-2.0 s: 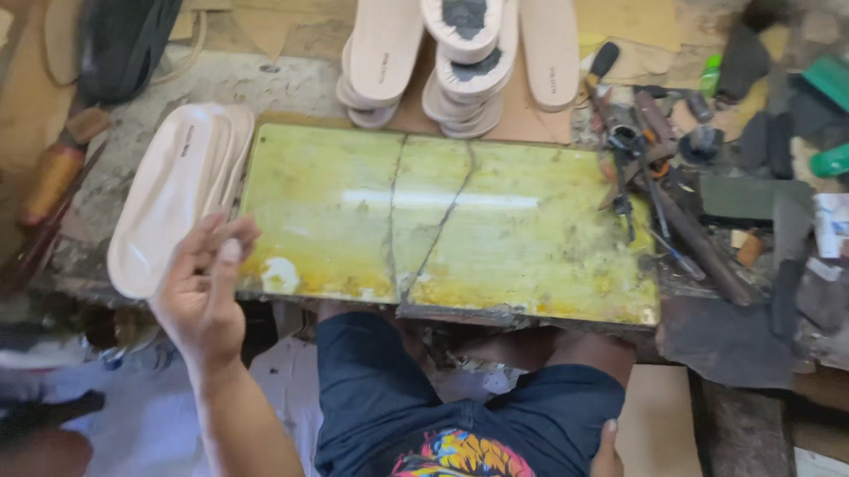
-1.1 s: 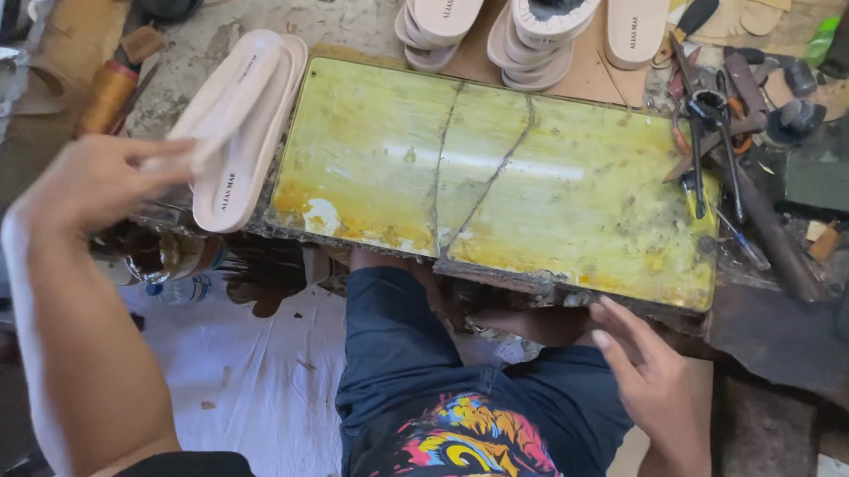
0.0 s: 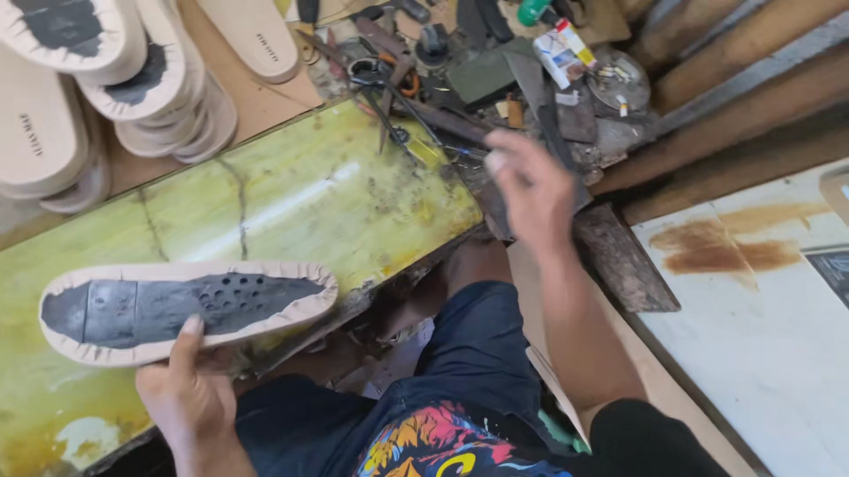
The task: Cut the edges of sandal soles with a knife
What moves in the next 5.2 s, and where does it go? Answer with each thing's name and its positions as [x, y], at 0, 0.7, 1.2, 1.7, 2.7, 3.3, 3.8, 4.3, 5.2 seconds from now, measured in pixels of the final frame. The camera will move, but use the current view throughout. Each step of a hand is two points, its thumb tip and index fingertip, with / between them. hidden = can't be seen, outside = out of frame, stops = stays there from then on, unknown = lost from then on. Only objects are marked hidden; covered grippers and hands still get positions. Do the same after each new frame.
beige sandal sole with black perforated underside: [186, 311] [206, 307] [206, 302] [203, 300] [200, 288] [216, 287] [267, 323] [254, 302] [254, 302]
wide-bladed knife with black handle: [541, 109] [529, 104] [546, 108] [560, 233] [563, 309] [525, 326] [500, 246] [405, 246] [596, 177]
left hand: [194, 322]/[171, 301] [207, 327]/[180, 302] [208, 326]/[186, 301] [209, 331]/[192, 305] [206, 323]/[192, 299] [207, 314]/[195, 292] [292, 312]/[309, 264] [409, 326]/[413, 311] [186, 332]/[57, 337]
right hand: [493, 161]/[493, 136] [530, 121]/[532, 99] [540, 99]/[541, 122] [566, 261]/[569, 229] [576, 302]/[560, 319] [532, 344]/[531, 325] [500, 253]/[511, 257] [405, 264]/[415, 260] [588, 160]/[565, 179]

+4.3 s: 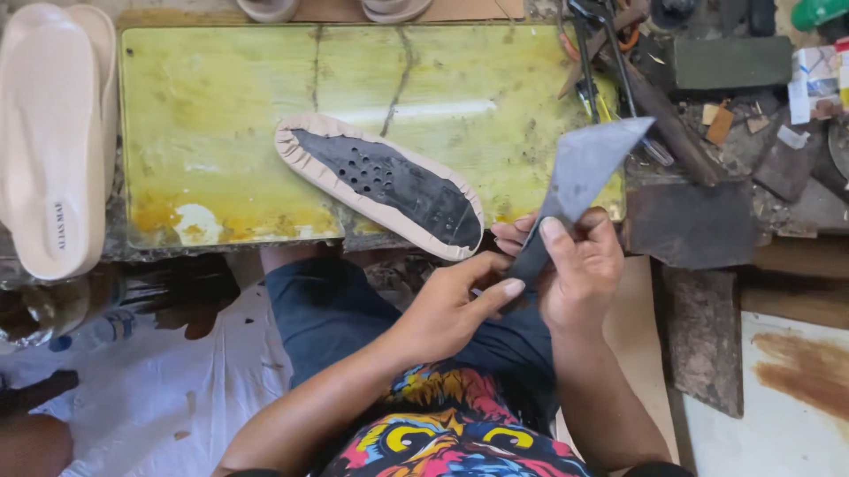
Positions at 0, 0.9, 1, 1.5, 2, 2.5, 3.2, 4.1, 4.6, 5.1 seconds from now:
beige sandal sole with black perforated underside: [381, 186] [381, 186] [381, 186] [368, 150] [371, 134] [372, 136] [371, 134] [335, 110] [303, 136] [318, 174]
wide-bladed knife with black handle: [564, 205] [796, 242] [791, 240] [776, 261] [536, 129] [497, 83] [543, 155] [528, 117] [539, 179] [650, 231]
left hand: [519, 285]/[524, 273] [320, 179]/[216, 126] [345, 172]/[253, 121] [327, 107]/[281, 65] [342, 75]/[323, 29] [347, 78]/[321, 28] [347, 75]/[301, 30] [286, 58]/[222, 39] [255, 113]/[185, 93] [276, 184]/[205, 151]
right hand: [549, 224]/[559, 225] [796, 218]/[747, 225] [797, 215]/[754, 220] [724, 230]/[725, 238] [456, 144]/[449, 150] [420, 134]/[428, 145] [457, 169]/[462, 180] [447, 139]/[452, 142] [456, 182]/[457, 188] [585, 195]/[591, 197]

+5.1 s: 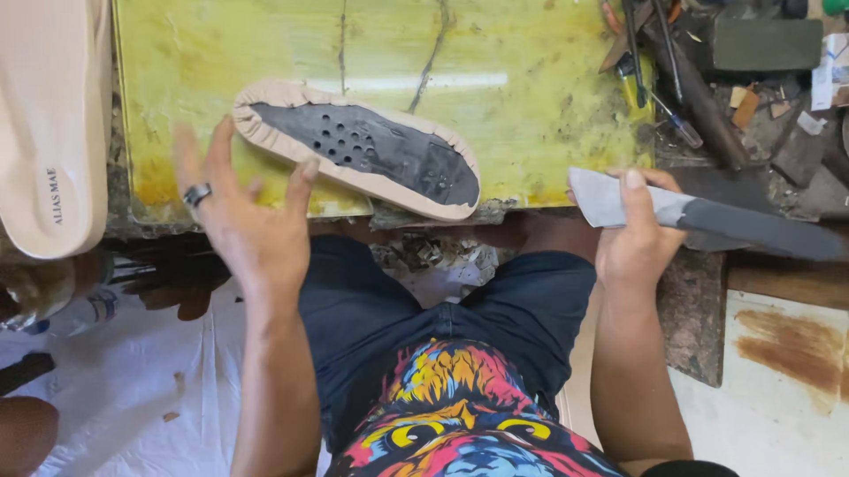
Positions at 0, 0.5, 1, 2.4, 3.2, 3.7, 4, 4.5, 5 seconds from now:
beige sandal sole with black perforated underside: [358, 148] [383, 127] [409, 194] [393, 261] [426, 270] [428, 270] [429, 215] [445, 194] [444, 193]
wide-bladed knife with black handle: [700, 216] [716, 280] [714, 196] [558, 99] [577, 113] [580, 212] [599, 99] [571, 77] [596, 118]
left hand: [314, 159]/[227, 119] [410, 185]/[363, 79] [434, 250]/[369, 160] [389, 261]/[354, 218] [400, 274]/[375, 242] [405, 278]/[382, 252] [407, 233]/[374, 208] [435, 229]/[384, 186] [432, 233]/[380, 191]
right hand: [632, 177]/[636, 179] [650, 228]/[637, 221] [627, 158]/[609, 160] [465, 143]/[471, 154] [485, 157]/[485, 156] [482, 217]/[478, 213] [480, 130]/[483, 138] [471, 119]/[471, 126] [482, 150]/[480, 140]

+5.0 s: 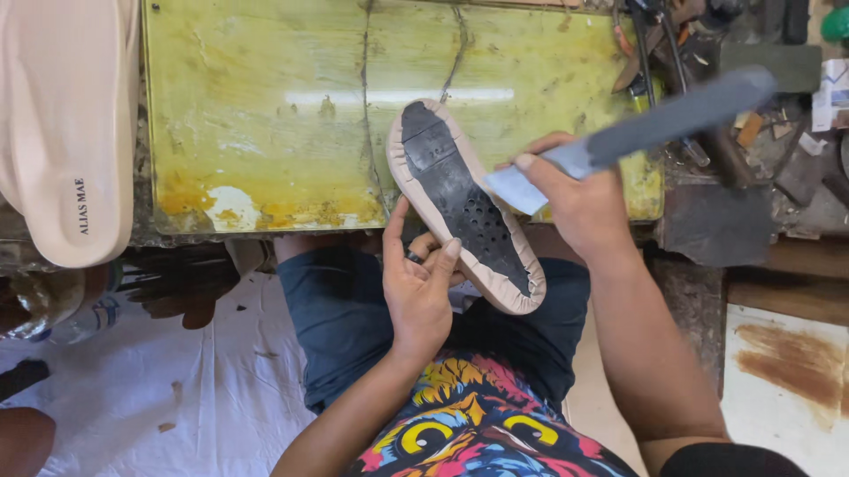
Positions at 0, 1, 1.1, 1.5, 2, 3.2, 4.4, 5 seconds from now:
beige sandal sole with black perforated underside: [464, 205] [438, 136] stops
wide-bladed knife with black handle: [624, 139] [574, 208] [582, 202] [825, 125] [804, 130] [705, 309] [594, 353] [587, 220]
left hand: [455, 245]/[403, 202] [582, 290]/[589, 273] [579, 290]/[560, 274] [530, 346]/[533, 300] [286, 274]/[302, 267] [300, 266]/[299, 262] [348, 273]/[328, 274] [497, 341]/[507, 308]
right hand: [508, 166]/[507, 156] [623, 205]/[648, 164] [598, 243]/[624, 181] [793, 164]/[831, 133] [787, 149]/[802, 119] [712, 321]/[704, 313] [594, 351]/[576, 356] [565, 249]/[553, 229]

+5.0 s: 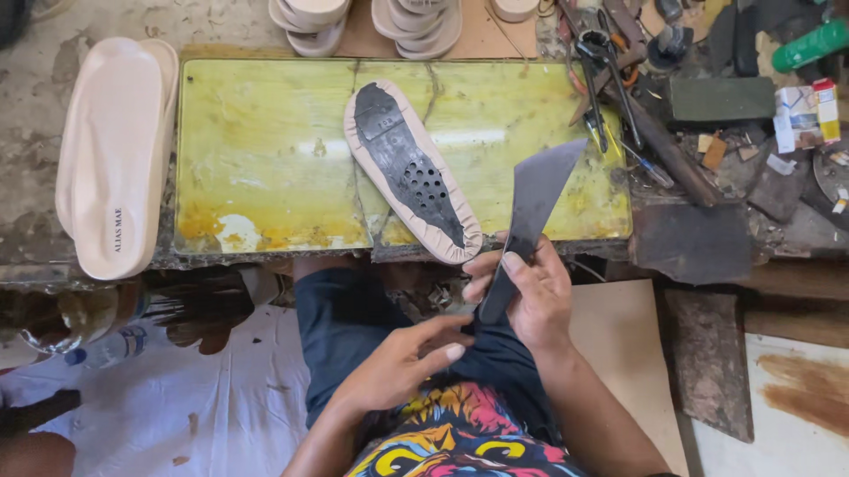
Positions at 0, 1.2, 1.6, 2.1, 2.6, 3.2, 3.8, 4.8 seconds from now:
beige sandal sole with black perforated underside: [411, 171] [411, 171] [411, 171] [411, 171] [399, 166] [370, 146] [378, 148] [380, 149]
wide-bladed knife with black handle: [528, 232] [607, 262] [482, 231] [577, 187] [560, 183] [571, 110] [500, 69] [479, 71]
left hand: [458, 349]/[473, 321] [461, 326]/[477, 296] [482, 312]/[496, 299] [416, 265]/[431, 249] [392, 148]/[326, 106] [343, 111]/[314, 89] [352, 113]/[321, 84] [353, 112]/[325, 86]
right hand: [510, 259]/[501, 243] [590, 279]/[598, 248] [501, 241]/[528, 200] [537, 177]/[510, 194] [489, 195]/[489, 195] [474, 139]/[470, 142] [425, 112]/[425, 118] [407, 116]/[413, 125]

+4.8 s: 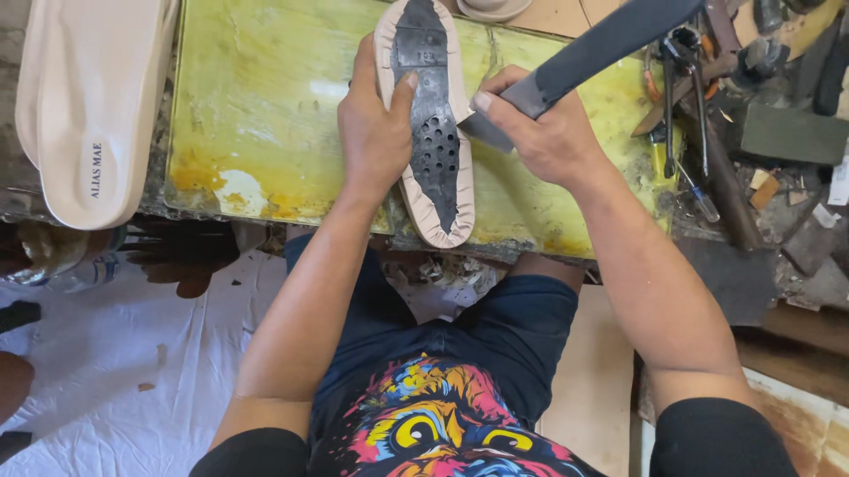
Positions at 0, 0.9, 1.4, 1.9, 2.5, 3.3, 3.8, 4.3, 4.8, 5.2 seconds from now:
beige sandal sole with black perforated underside: [427, 122] [429, 121] [429, 123] [428, 126] [426, 124] [384, 129] [385, 155] [376, 180] [378, 229] [378, 236]
wide-bladed knife with black handle: [578, 64] [594, 85] [607, 134] [605, 199] [602, 249] [629, 123] [617, 122] [636, 171] [633, 217] [632, 232]
left hand: [409, 75]/[380, 33] [406, 78]/[380, 35] [402, 78]/[366, 39] [402, 78]/[364, 37] [398, 84]/[358, 42] [360, 138]/[296, 104] [396, 219]/[423, 129] [398, 237]/[414, 153] [417, 272]/[398, 201] [421, 278]/[393, 208]
right hand: [477, 98]/[479, 108] [490, 118]/[491, 131] [498, 149]/[501, 157] [499, 197]/[499, 202] [502, 231]/[506, 237] [527, 163]/[526, 168] [524, 172]/[520, 178] [529, 189]/[525, 192] [527, 212]/[527, 213] [522, 221]/[531, 221]

